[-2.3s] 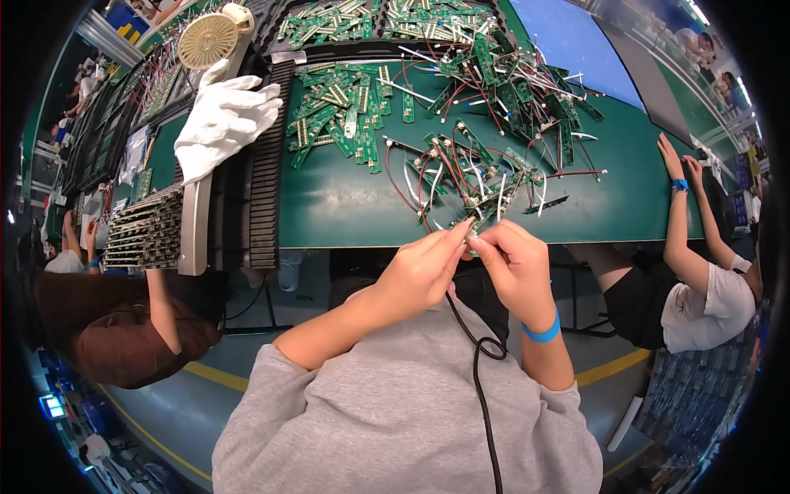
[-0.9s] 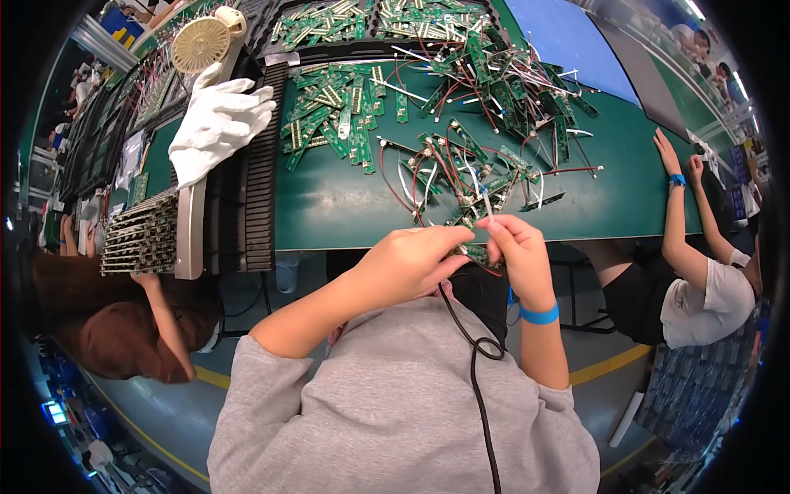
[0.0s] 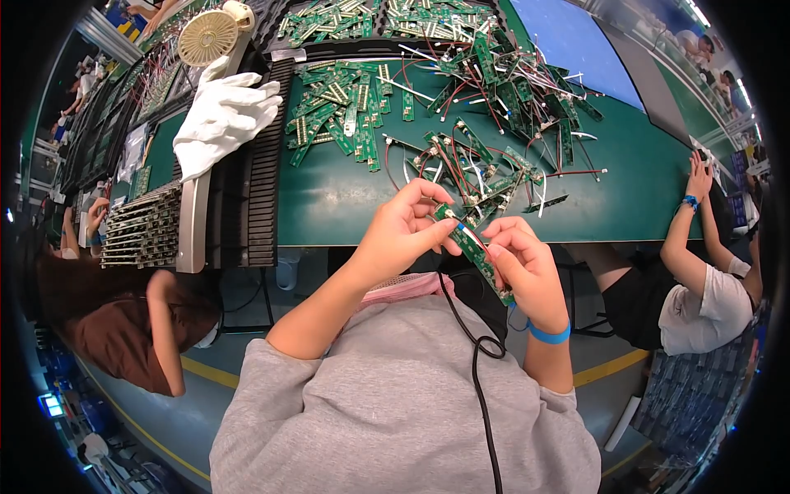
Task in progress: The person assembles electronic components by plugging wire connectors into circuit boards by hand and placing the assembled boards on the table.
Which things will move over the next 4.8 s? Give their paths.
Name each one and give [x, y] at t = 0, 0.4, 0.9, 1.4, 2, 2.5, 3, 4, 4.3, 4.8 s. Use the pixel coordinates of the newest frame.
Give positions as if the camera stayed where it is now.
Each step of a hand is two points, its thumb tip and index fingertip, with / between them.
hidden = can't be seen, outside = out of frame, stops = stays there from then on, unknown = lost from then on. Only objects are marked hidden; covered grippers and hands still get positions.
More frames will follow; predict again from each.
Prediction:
green circuit board assembly with wires: [473, 252] [469, 245] [470, 247] [469, 248] [467, 247] [466, 247] [466, 248] [484, 164] hidden hidden
green board with red wire and ribbon cable: hidden hidden hidden hidden hidden hidden [522, 165] [522, 165] [522, 165] [549, 152]
left hand: [451, 223]/[447, 202] [448, 212]/[444, 199] [449, 216]/[447, 202] [449, 216]/[446, 204] [447, 217]/[445, 205] [447, 218]/[445, 207] [448, 221]/[444, 207] [474, 133]/[469, 114] [410, 114]/[408, 93] [365, 130]/[355, 116]
right hand: [494, 249]/[489, 257] [490, 247]/[484, 261] [490, 249]/[484, 260] [488, 250]/[479, 259] [487, 249]/[480, 261] [485, 252]/[477, 261] [486, 252]/[479, 263] [573, 194]/[579, 189] [548, 172]/[562, 156] [600, 143]/[586, 130]

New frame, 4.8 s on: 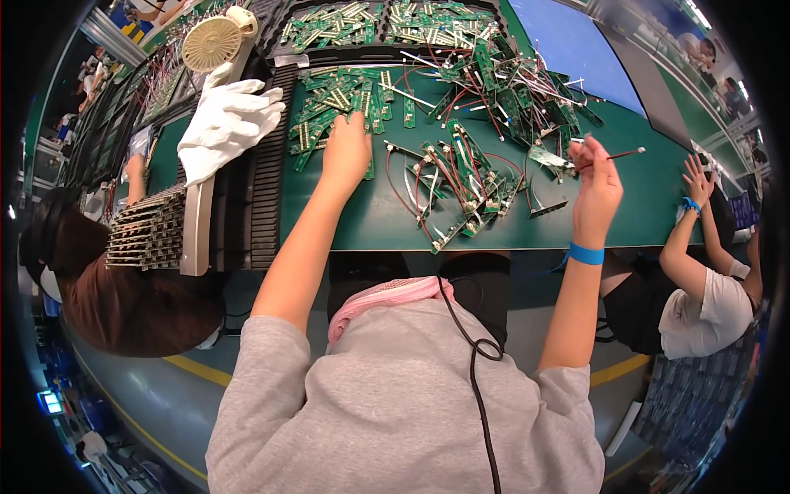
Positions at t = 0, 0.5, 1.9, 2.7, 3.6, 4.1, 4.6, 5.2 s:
narrow green circuit board: [359, 111] [383, 133] [463, 257] [453, 303] [447, 279] [471, 263] stops
green board with red wire and ribbon cable: [549, 159] [525, 266] [537, 267] hidden [509, 239] [523, 223] stops
left hand: [368, 136]/[358, 121] [397, 138]/[395, 130] [461, 277]/[470, 242] [453, 279]/[445, 264] [462, 249]/[461, 244] [455, 245]/[456, 236] [456, 248]/[457, 241] [457, 254]/[457, 244]
right hand: [600, 150]/[587, 137] [569, 203]/[544, 194] [476, 269]/[480, 263] [465, 266]/[466, 265] [476, 269]/[476, 255] [493, 266]/[491, 270] [488, 268]/[486, 272] [488, 269]/[487, 275]

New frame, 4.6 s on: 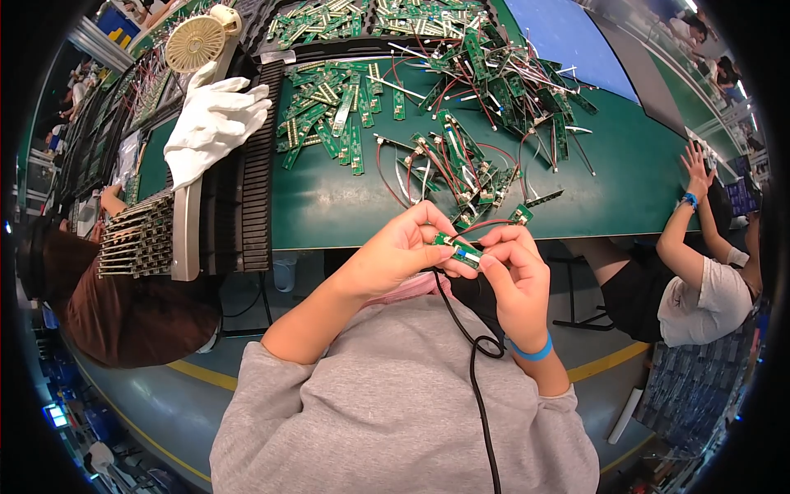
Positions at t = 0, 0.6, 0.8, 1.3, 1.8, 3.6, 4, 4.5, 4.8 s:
narrow green circuit board: [464, 253] [465, 255] [464, 255] [462, 251] [477, 215] hidden hidden hidden hidden
narrow green circuit board: hidden hidden hidden hidden hidden [392, 136] [403, 222] [433, 221] [449, 225]
green board with red wire and ribbon cable: hidden hidden hidden hidden hidden [495, 244] [470, 263] [454, 279] [467, 267]
left hand: [451, 241]/[451, 234] [452, 247]/[451, 237] [451, 249]/[451, 237] [456, 252]/[452, 235] [472, 198]/[484, 166] [378, 118]/[371, 114] [425, 204]/[434, 192] [451, 217]/[455, 206] [465, 231]/[476, 214]
right hand: [484, 260]/[482, 264] [484, 261]/[483, 268] [484, 262]/[483, 267] [478, 262]/[480, 262] [521, 237]/[527, 219] [510, 228]/[502, 197] [475, 263]/[463, 253] [469, 257]/[452, 241] [466, 242]/[456, 233]

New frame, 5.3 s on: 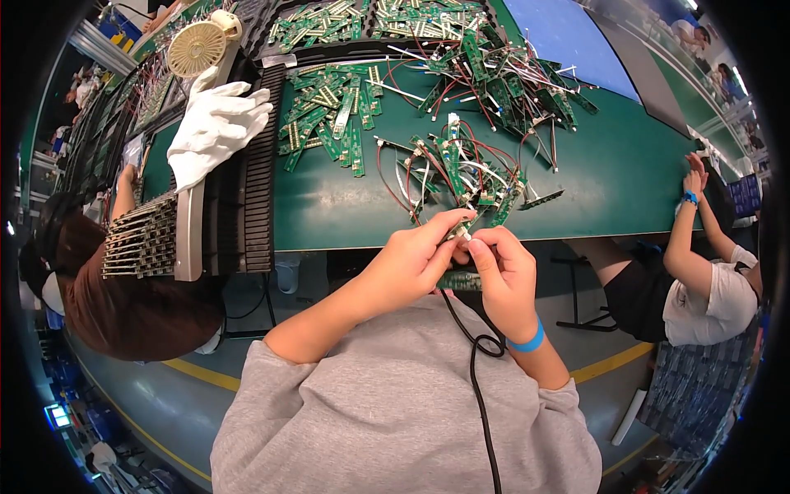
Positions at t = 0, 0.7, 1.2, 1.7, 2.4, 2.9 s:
narrow green circuit board: [457, 235] [455, 241] [451, 243] [486, 281] hidden hidden
green board with red wire and ribbon cable: [460, 282] [497, 261] [522, 246] [508, 281] hidden hidden
bunch of wired circuit boards: [457, 173] [457, 173] [457, 173] [457, 173] [512, 204] [602, 205]
left hand: [454, 246]/[472, 214] [454, 254]/[468, 225] [449, 262]/[457, 238] [449, 220]/[439, 176] [510, 247]/[507, 186] [600, 239]/[600, 189]
right hand: [472, 244]/[470, 242] [471, 253]/[477, 254] [467, 256]/[470, 253] [505, 267]/[515, 260] [547, 208]/[545, 196] [623, 212]/[620, 208]

